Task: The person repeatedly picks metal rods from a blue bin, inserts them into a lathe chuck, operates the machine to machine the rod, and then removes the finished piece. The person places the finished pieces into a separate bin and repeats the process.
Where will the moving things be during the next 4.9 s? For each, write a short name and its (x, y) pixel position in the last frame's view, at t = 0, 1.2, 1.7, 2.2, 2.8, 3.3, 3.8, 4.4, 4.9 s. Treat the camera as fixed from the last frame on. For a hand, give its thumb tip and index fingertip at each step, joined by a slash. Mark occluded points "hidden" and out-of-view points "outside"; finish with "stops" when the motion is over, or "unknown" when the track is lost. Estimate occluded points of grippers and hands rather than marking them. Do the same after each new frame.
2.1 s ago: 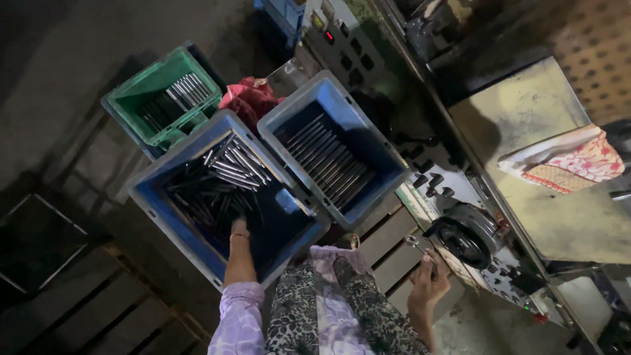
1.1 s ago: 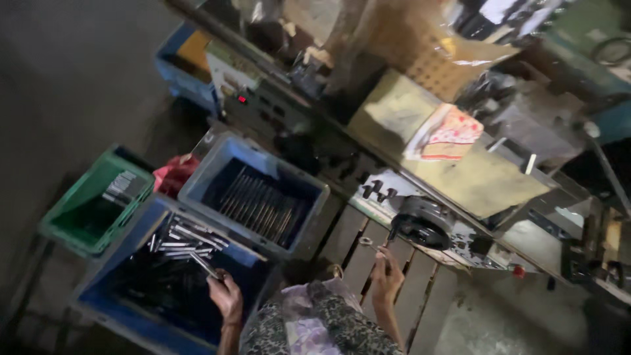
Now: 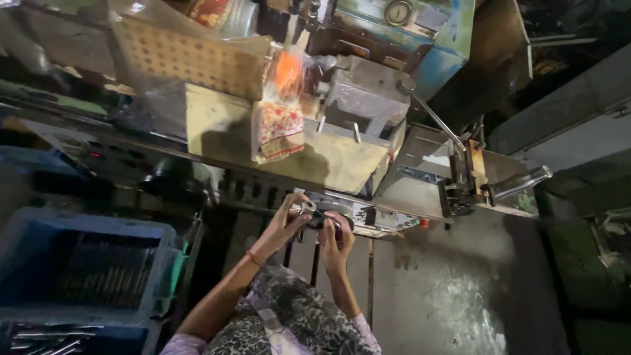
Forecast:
steel rod: (298, 211) (323, 177) (315, 159) (305, 145) (303, 86) (296, 87) (296, 87) (295, 87) (296, 79)
metal ring clamp (lathe dog): (309, 208) (326, 176) (318, 157) (306, 143) (286, 64) (280, 66) (279, 67) (278, 67) (283, 55)
left hand: (309, 217)/(305, 199) (340, 180)/(331, 173) (334, 163)/(328, 162) (321, 145)/(315, 145) (302, 57)/(293, 57) (290, 58)/(283, 57) (290, 58)/(284, 59) (288, 63)/(282, 59) (290, 61)/(284, 51)
right hand: (327, 222)/(327, 215) (346, 189)/(341, 183) (334, 190)/(344, 193) (321, 166)/(326, 175) (450, 118)/(459, 127) (457, 127)/(457, 143) (460, 127)/(458, 144) (459, 128)/(458, 144) (454, 134)/(455, 149)

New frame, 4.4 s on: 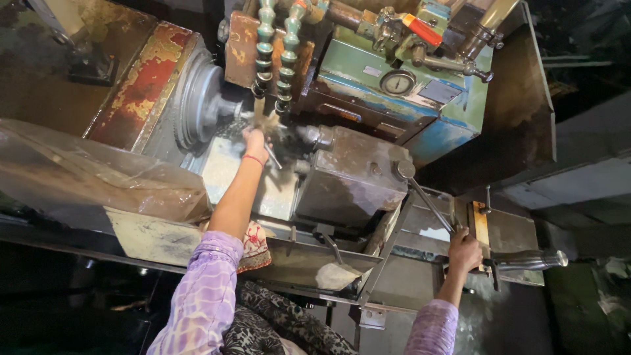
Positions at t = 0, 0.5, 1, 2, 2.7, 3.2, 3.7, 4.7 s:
steel rod: (269, 153) (270, 146) (284, 122) (260, 123) (260, 122) (267, 119) (267, 119) hidden
steel rod: hidden (261, 123) (273, 123) (253, 125) (251, 124) (262, 117) (176, 243) (271, 326)
metal ring clamp (lathe dog): (248, 128) (254, 117) (260, 104) (241, 116) (241, 116) (235, 119) (227, 123) hidden
metal ring clamp (lathe dog): (238, 111) (238, 111) (250, 116) (234, 119) (232, 119) (233, 93) (165, 248) (259, 347)
long metal tailstock lever: (432, 205) (428, 209) (432, 204) (433, 205) (431, 211) (439, 220) stops
left hand: (260, 126)/(254, 119) (262, 126)/(256, 112) (280, 108)/(271, 104) (262, 117)/(244, 110) (260, 114)/(238, 109) (259, 100)/(253, 104) (192, 247)/(184, 245) (265, 311)/(270, 308)
right hand: (466, 222)/(463, 237) (460, 228)/(459, 242) (471, 220)/(469, 232) (471, 220)/(469, 232) (461, 231)/(460, 235) (405, 302)/(410, 305) (390, 291)/(390, 292) (292, 322)/(294, 318)

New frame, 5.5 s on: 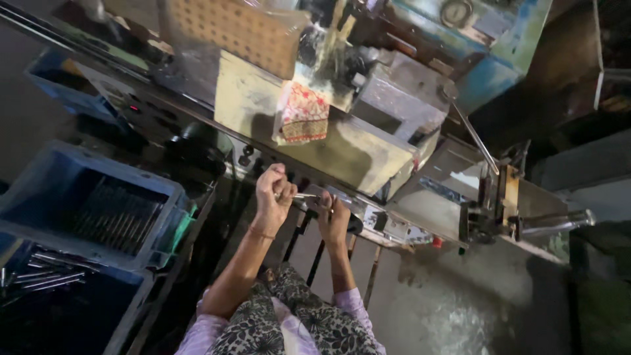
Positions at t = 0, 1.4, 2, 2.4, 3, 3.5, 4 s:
steel rod: (304, 196) (110, 210) (91, 208) (111, 181) (99, 185) hidden hidden
metal ring clamp (lathe dog): (282, 195) (113, 209) (97, 207) (126, 173) (224, 163) (246, 195) (251, 207)
left hand: (276, 171)/(279, 171) (130, 191)/(122, 210) (112, 189)/(104, 209) (122, 164)/(129, 180) (118, 185)/(110, 171) (105, 195)/(106, 195) (126, 189)/(129, 185)
right hand: (326, 195)/(326, 206) (157, 192)/(151, 201) (141, 187)/(132, 194) (124, 179)/(129, 169) (236, 169)/(238, 165) (257, 202)/(259, 198) (262, 216)/(266, 210)

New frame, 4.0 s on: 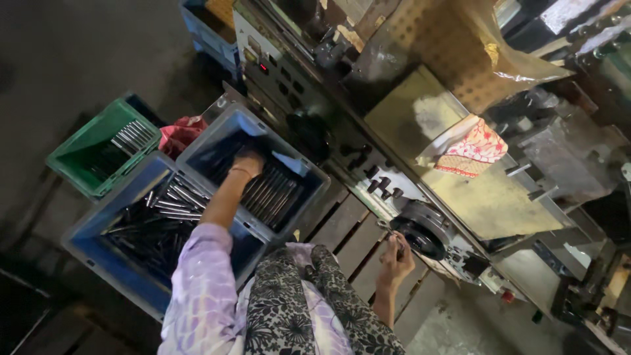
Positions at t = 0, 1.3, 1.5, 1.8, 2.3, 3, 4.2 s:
steel rod: hidden hidden (185, 264) (235, 217) (403, 253) (478, 265) (514, 186)
metal ring clamp (lathe dog): (383, 224) (340, 260) (343, 255) (347, 240) (423, 251) (484, 268) (530, 185)
left hand: (263, 159)/(263, 154) (197, 264)/(199, 260) (197, 243)/(195, 242) (233, 197)/(252, 193) (412, 257)/(422, 240) (480, 278)/(487, 261) (527, 204)/(519, 200)
right hand: (393, 238)/(395, 232) (349, 271)/(353, 265) (351, 268)/(354, 262) (360, 254)/(360, 247) (429, 273)/(428, 264) (493, 277)/(477, 276) (513, 225)/(499, 229)

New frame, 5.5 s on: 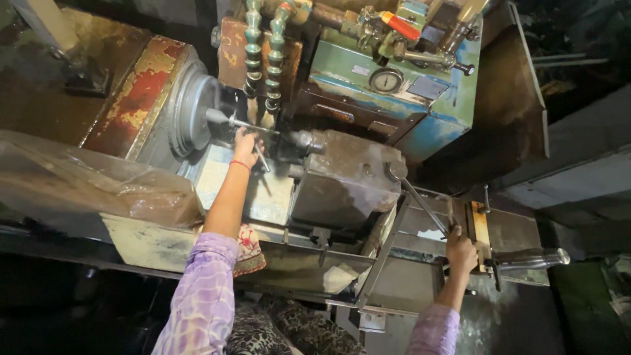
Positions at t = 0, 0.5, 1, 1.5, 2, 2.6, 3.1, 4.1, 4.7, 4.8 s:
steel rod: (255, 127) (264, 135) (251, 131) (245, 133) (247, 135) (238, 152) (158, 258) outside outside outside
steel rod: (260, 156) (272, 149) (259, 130) (254, 127) (254, 127) (254, 128) (254, 128) hidden hidden hidden
metal ring clamp (lathe dog): (234, 120) (245, 118) (230, 126) (222, 134) (226, 136) (227, 127) (164, 249) (220, 336) outside outside
long metal tailstock lever: (424, 205) (427, 203) (430, 203) (425, 207) (426, 210) (435, 216) stops
left hand: (258, 129)/(250, 120) (270, 118)/(259, 114) (257, 122)/(238, 116) (245, 121)/(236, 119) (242, 120)/(236, 120) (249, 139)/(244, 150) (177, 262)/(178, 258) outside/(222, 342) outside outside
right hand: (455, 223)/(457, 238) (466, 217)/(467, 230) (468, 217)/(469, 227) (457, 229)/(456, 238) (456, 231)/(457, 240) (379, 319)/(373, 319) (372, 337)/(368, 333) outside outside outside

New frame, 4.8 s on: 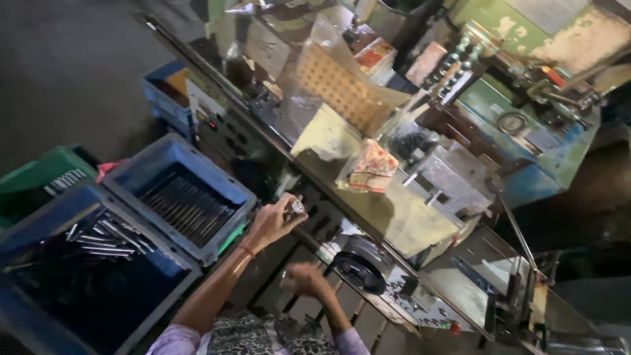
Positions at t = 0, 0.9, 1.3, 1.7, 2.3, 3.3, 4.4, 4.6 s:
steel rod: (295, 207) (193, 202) (208, 195) (211, 222) hidden hidden hidden hidden
metal ring clamp (lathe dog): (297, 206) (196, 202) (212, 177) (262, 196) (306, 258) (330, 238) (325, 238) (323, 238)
left hand: (304, 215)/(293, 202) (215, 189)/(200, 202) (218, 193)/(218, 194) (218, 225)/(219, 219) (210, 219)/(210, 219) (188, 199)/(187, 197) (172, 185)/(172, 184) (170, 179)/(171, 178)
right hand: (283, 285)/(281, 277) (232, 194)/(222, 196) (229, 186)/(229, 183) (277, 213)/(279, 208) (313, 274)/(315, 269) (339, 252)/(341, 248) (334, 251)/(335, 248) (331, 251)/(333, 248)

